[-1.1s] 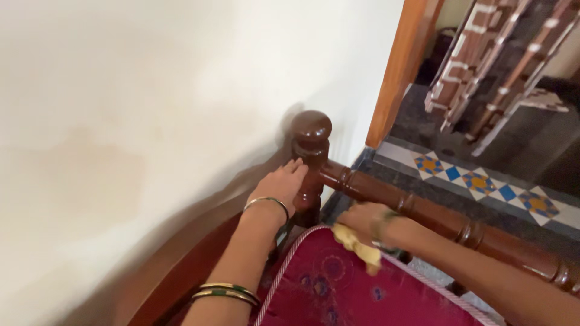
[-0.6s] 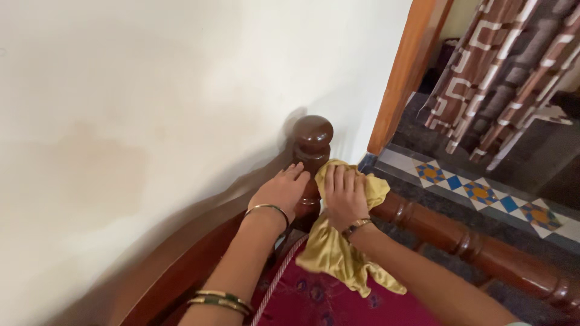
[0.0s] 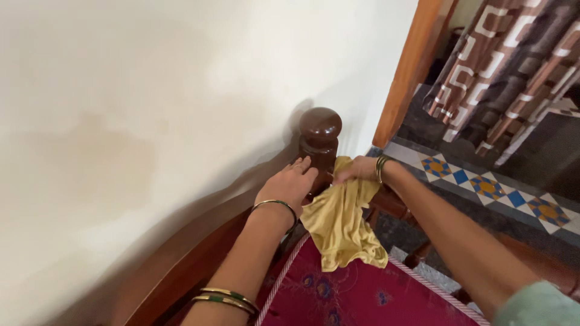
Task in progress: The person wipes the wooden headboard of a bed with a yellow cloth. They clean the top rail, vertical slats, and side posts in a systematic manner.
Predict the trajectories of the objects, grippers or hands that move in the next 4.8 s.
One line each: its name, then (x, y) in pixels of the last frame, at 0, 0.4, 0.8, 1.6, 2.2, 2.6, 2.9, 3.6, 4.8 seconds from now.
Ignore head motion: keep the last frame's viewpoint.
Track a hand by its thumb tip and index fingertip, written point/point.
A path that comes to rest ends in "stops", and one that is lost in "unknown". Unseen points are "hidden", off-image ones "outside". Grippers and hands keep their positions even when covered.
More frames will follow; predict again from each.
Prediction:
yellow cloth: (343, 220) (344, 212) (343, 217) (376, 208) (367, 215) (390, 215) (376, 222) (405, 220) (407, 231)
left hand: (295, 200)/(311, 174) (296, 201)/(310, 176) (296, 199)/(308, 181) (301, 201)/(308, 176) (296, 210)/(308, 188) (290, 206)/(301, 191) (290, 203)/(304, 183) (299, 203)/(312, 187) (361, 277)/(359, 231)
right hand: (335, 183)/(341, 182) (345, 174)/(343, 154) (330, 183)/(335, 180) (389, 203)/(391, 172) (367, 188)/(372, 183) (395, 197)/(394, 177) (397, 208)/(398, 189) (409, 193)/(412, 176) (427, 213)/(432, 186)

